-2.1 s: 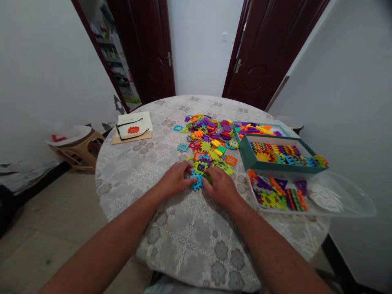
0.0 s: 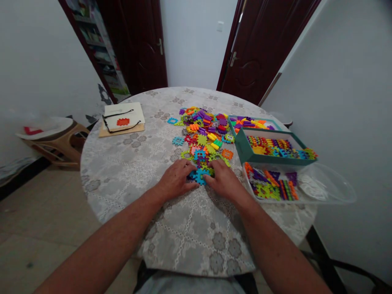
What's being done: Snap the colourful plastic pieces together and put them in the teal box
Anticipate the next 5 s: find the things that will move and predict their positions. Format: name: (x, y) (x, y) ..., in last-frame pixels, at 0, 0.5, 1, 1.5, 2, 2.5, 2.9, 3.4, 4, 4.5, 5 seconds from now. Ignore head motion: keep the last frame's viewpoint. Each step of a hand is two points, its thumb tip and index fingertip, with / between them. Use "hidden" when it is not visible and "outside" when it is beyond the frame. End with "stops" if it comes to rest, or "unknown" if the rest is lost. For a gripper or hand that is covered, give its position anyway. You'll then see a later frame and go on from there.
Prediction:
stack of blue plastic gear pieces: (200, 176) (196, 174) (191, 177) (189, 177) (188, 178) (188, 177) (190, 174) (189, 174) (269, 141) (258, 146) (258, 149)
left hand: (197, 185)/(197, 173) (194, 177)/(196, 172) (186, 184)/(188, 180) (185, 183)/(195, 167) (185, 185)/(188, 179) (185, 181)/(189, 177) (185, 178)/(192, 163) (188, 180)/(190, 175) (186, 173)/(187, 166) (186, 176)/(190, 170) (191, 179)/(192, 170)
right hand: (207, 176)/(208, 170) (202, 174)/(199, 169) (207, 172)/(205, 169) (199, 176)/(196, 176) (200, 178)/(196, 173) (200, 176)/(200, 174) (200, 170)/(198, 171) (190, 181)/(188, 171) (270, 140)/(273, 131) (261, 147)/(262, 145) (205, 165)/(204, 156)

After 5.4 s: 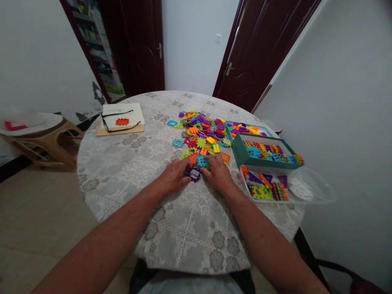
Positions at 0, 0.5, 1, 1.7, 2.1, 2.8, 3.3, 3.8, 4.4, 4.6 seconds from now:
right hand: (203, 168)/(204, 158) (205, 166)/(203, 163) (201, 167)/(199, 165) (200, 172)/(196, 169) (196, 171)/(196, 171) (212, 168)/(206, 162) (207, 177)/(210, 170) (202, 175)/(193, 166) (215, 167)/(218, 160) (216, 168)/(217, 164)

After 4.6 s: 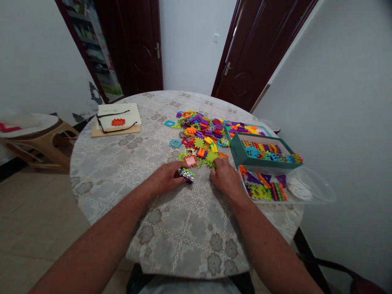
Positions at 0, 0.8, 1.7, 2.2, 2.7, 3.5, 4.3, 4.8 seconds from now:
stack of purple, blue and green gear pieces: (186, 174) (186, 175) (187, 175) (186, 174) (188, 173) (191, 172) (270, 138) (274, 142)
left hand: (186, 179)/(190, 169) (186, 179)/(191, 171) (185, 179)/(192, 166) (185, 179)/(192, 170) (185, 179)/(191, 163) (187, 177)/(192, 165) (187, 171)/(186, 168) (185, 172)/(185, 169)
right hand: (214, 168)/(215, 164) (208, 169)/(207, 160) (196, 174)/(191, 175) (208, 168)/(206, 166) (198, 170)/(193, 171) (188, 180)/(190, 170) (268, 135)/(270, 139) unknown

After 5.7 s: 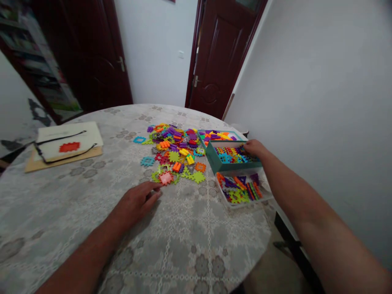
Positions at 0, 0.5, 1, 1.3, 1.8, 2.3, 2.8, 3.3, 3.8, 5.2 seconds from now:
stack of orange and lime gear pieces: hidden hidden hidden hidden (163, 189) (166, 191) (160, 195) (160, 195) (158, 195) (162, 194)
left hand: (159, 194)/(161, 190) (149, 189)/(152, 184) (154, 192)/(159, 179) (159, 194)/(162, 179) (164, 194)/(164, 190) (160, 198)/(165, 189) (158, 202)/(157, 202) (160, 201)/(161, 195) (157, 200)/(161, 193) (162, 199)/(161, 197)
right hand: (244, 149)/(244, 150) (237, 145)/(235, 145) (195, 187)/(194, 178) (186, 190)/(189, 181) (183, 191)/(180, 183) (177, 194)/(167, 191) (171, 190)/(167, 184) (171, 190)/(169, 191) (166, 193)/(162, 194) (222, 176)/(219, 173)

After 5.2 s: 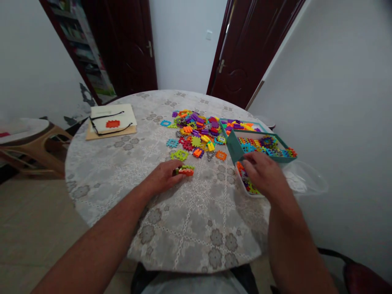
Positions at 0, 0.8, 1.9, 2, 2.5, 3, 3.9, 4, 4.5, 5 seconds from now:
stack of orange and lime gear pieces: (186, 171) (193, 174) (194, 171) (194, 171) (193, 168) (195, 169) (193, 170) (193, 172) (270, 126) (263, 139)
left hand: (185, 175)/(185, 174) (178, 168)/(182, 163) (184, 156)/(181, 151) (186, 155)/(181, 151) (188, 165)/(189, 164) (193, 173)/(199, 163) (192, 172)/(194, 168) (193, 171)/(194, 168) (194, 166)/(192, 165) (193, 164)/(192, 164)
right hand: (245, 163)/(242, 160) (196, 177)/(194, 174) (197, 176)/(194, 166) (197, 176)/(193, 166) (201, 173)/(197, 165) (202, 172)/(199, 165) (197, 176)/(194, 167) (196, 178)/(194, 170) (267, 130)/(270, 129) (269, 137)/(271, 133)

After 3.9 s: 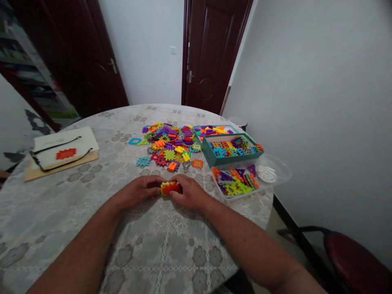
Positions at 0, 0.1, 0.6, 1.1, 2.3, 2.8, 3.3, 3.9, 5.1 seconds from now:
stack of orange and lime gear pieces: (170, 188) (170, 190) (235, 128) (234, 140) stops
small orange ridged block: (173, 167) (173, 167) (173, 167) (173, 167) hidden (174, 178) hidden hidden hidden
left hand: (165, 192)/(168, 186) (166, 191)/(169, 186) (167, 184)/(167, 182) (166, 183)/(167, 182) (164, 182)/(168, 173) (165, 181)/(167, 174) (156, 174)/(160, 174) stops
right hand: (173, 194)/(168, 185) (171, 197)/(168, 188) (232, 133)/(236, 131) (238, 138)/(239, 134) (169, 175)/(171, 168) (170, 180)/(168, 176) (187, 155)/(188, 150) (185, 160)/(190, 154) (180, 150)/(181, 142)

